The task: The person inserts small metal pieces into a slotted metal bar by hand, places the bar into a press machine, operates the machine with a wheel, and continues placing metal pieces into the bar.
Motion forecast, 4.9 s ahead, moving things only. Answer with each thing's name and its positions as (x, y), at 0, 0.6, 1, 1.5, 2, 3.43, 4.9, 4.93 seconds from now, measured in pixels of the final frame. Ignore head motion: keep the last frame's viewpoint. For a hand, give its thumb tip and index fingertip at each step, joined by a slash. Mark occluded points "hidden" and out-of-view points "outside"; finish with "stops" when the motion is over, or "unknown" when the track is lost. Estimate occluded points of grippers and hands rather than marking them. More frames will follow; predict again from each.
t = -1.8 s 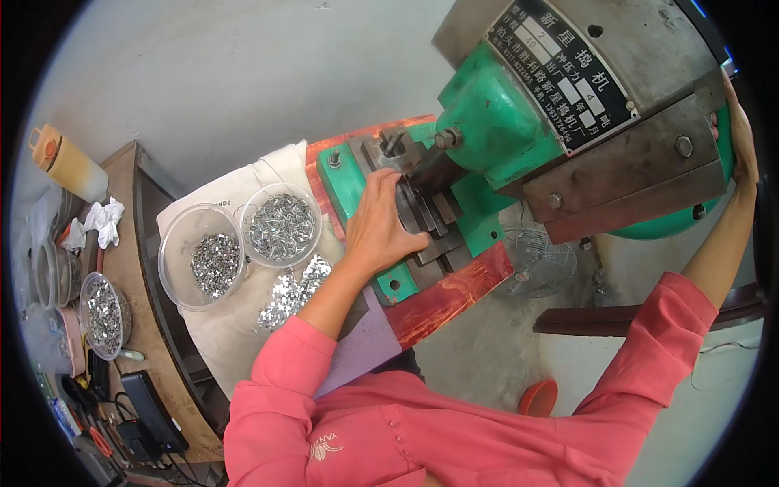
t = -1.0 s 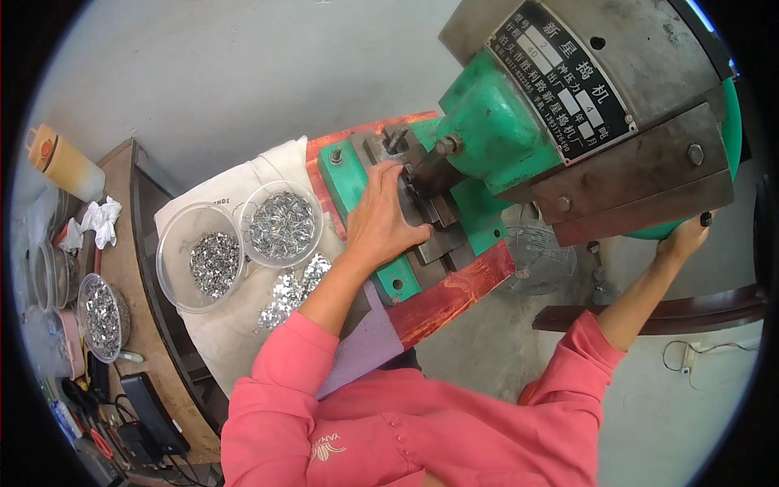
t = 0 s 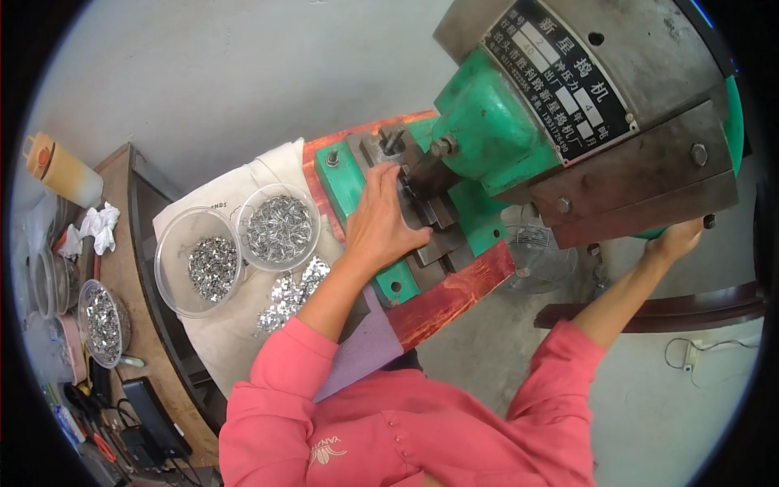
slotted dark metal bar: (413, 203) (412, 243) (410, 248) (407, 243) (437, 231) (438, 227) (325, 303) (314, 297)
plain flat metal strip: (422, 201) (423, 240) (423, 244) (418, 239) (444, 228) (444, 224) (330, 301) (317, 295)
green press handwheel: (669, 229) (684, 230) (728, 160) (680, 218) (654, 221) stops
left hand: (422, 232)/(393, 170) (424, 270)/(396, 207) (422, 278)/(396, 214) (423, 277)/(397, 206) (435, 273)/(411, 201) (436, 268)/(418, 200) (302, 312)/(303, 309) (287, 307)/(286, 304)
right hand: (705, 201)/(701, 185) (734, 153)/(714, 146) (705, 203)/(698, 189) (646, 219)/(650, 216) (465, 216)/(460, 218) (459, 258)/(467, 261) (355, 305)/(355, 282) (341, 294)/(340, 269)

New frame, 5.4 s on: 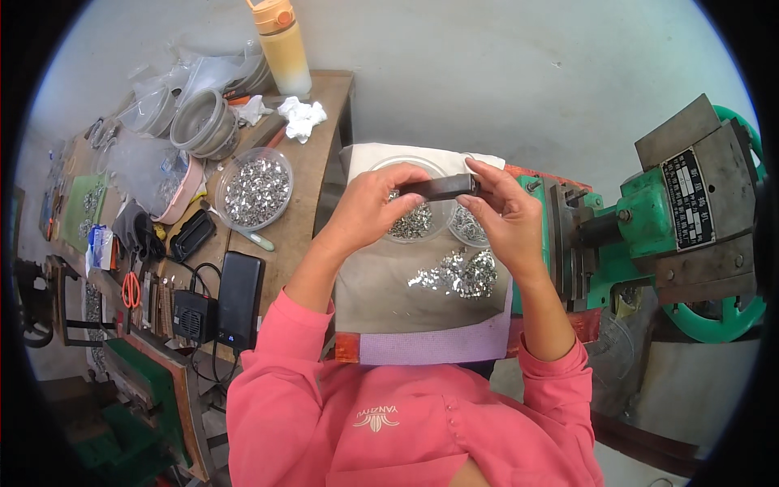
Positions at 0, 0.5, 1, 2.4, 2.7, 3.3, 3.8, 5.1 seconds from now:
slotted dark metal bar: (436, 189) (422, 244) (429, 348) (426, 336) stops
plain flat metal strip: (443, 185) (483, 283) (499, 330) (506, 324) stops
left hand: (419, 203)/(425, 184) (405, 269)/(412, 251) (418, 353)/(419, 358) (388, 316)/(384, 312) (386, 317)/(381, 313) (384, 318)/(377, 313) (425, 323)/(421, 317) (401, 307)/(411, 279)
right hand: (460, 200)/(466, 162) (502, 283)/(500, 277) (519, 329)/(522, 324) (404, 320)/(408, 317) (404, 321)/(411, 318) (405, 322)/(411, 320) (426, 300)/(420, 301) (475, 378)/(457, 379)

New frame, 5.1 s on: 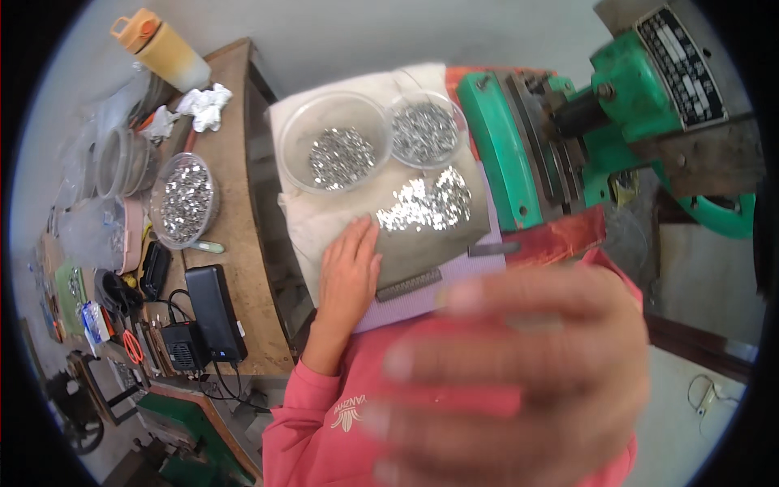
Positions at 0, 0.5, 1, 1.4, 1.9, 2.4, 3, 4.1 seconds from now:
left hand: (372, 260)/(370, 227) (375, 255)/(381, 225) (370, 251)/(377, 225) (352, 252)/(360, 234) (363, 257)/(363, 251) (373, 249)/(367, 241) (372, 249)/(367, 240) (371, 257)/(367, 248)

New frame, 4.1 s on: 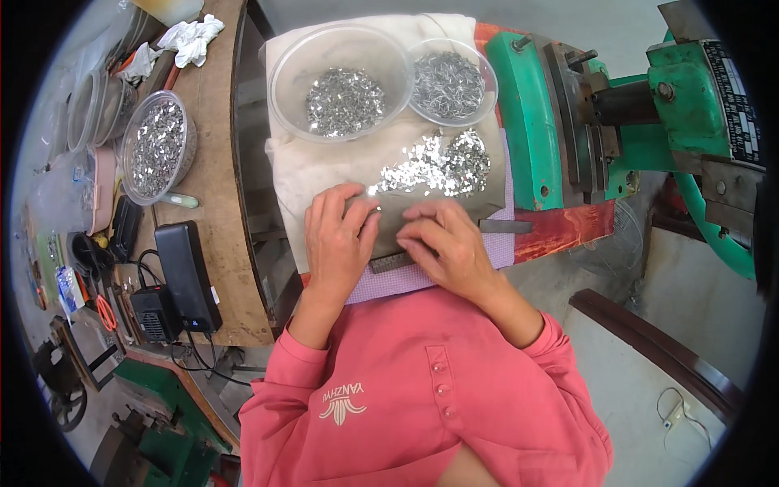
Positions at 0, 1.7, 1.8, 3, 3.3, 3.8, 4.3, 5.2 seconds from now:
left hand: (372, 218)/(369, 207) (382, 274)/(377, 256) (384, 273)/(379, 255) (370, 204)/(366, 194) (372, 199)/(367, 191) (368, 215)/(364, 209) (368, 208)/(366, 200) (363, 236)/(358, 226)
right hand: (405, 243)/(409, 234) (404, 226)/(397, 185) (406, 223)/(398, 183) (420, 226)/(421, 220) (425, 252)/(429, 248) (421, 242)/(423, 234) (405, 205)/(407, 199) (413, 230)/(415, 223)

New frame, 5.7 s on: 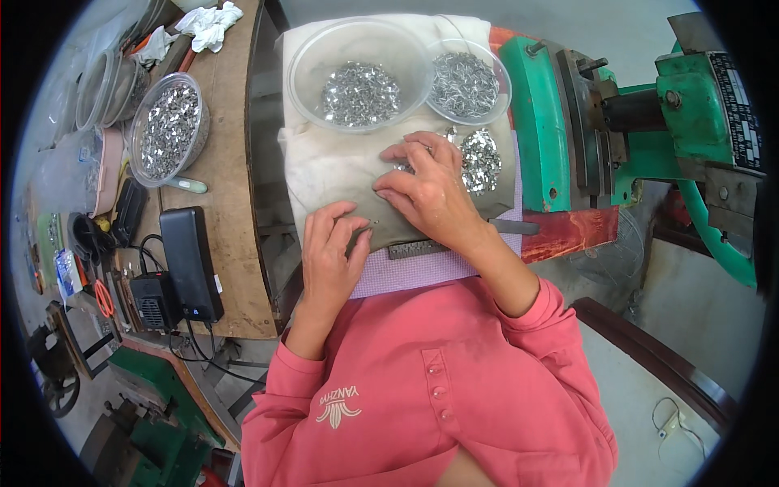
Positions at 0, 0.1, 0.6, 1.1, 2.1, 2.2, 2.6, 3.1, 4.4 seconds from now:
left hand: (363, 235)/(360, 225) (365, 233)/(362, 222) (373, 227)/(370, 221) (395, 257)/(394, 249) (403, 258)/(404, 250) stops
right hand: (387, 195)/(385, 184) (382, 195)/(383, 184) (434, 248)/(441, 242) (431, 246)/(435, 239) (411, 196)/(412, 187) (411, 196)/(413, 188) (436, 215)/(441, 210) (427, 210)/(429, 205) (446, 226)/(450, 220)

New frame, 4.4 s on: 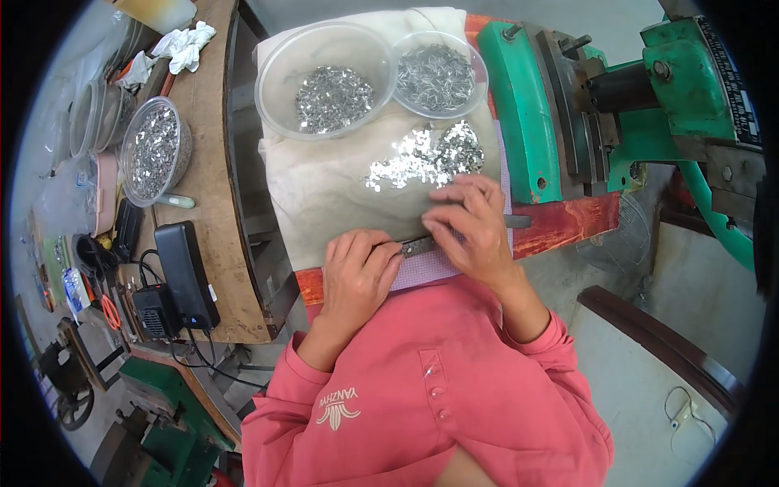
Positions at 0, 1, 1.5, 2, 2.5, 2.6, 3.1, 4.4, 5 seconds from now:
slotted dark metal bar: (413, 247) (411, 248) (411, 249) (398, 254) (407, 250) (407, 251) (411, 251) (407, 258) (411, 252)
right hand: (432, 224)/(435, 218) (427, 213)/(430, 207) (430, 211)/(431, 204) (417, 251)/(418, 243) (410, 194)/(404, 186) (404, 195)/(400, 188) (404, 206)/(403, 199) (425, 258)/(428, 249) (415, 200)/(413, 191)

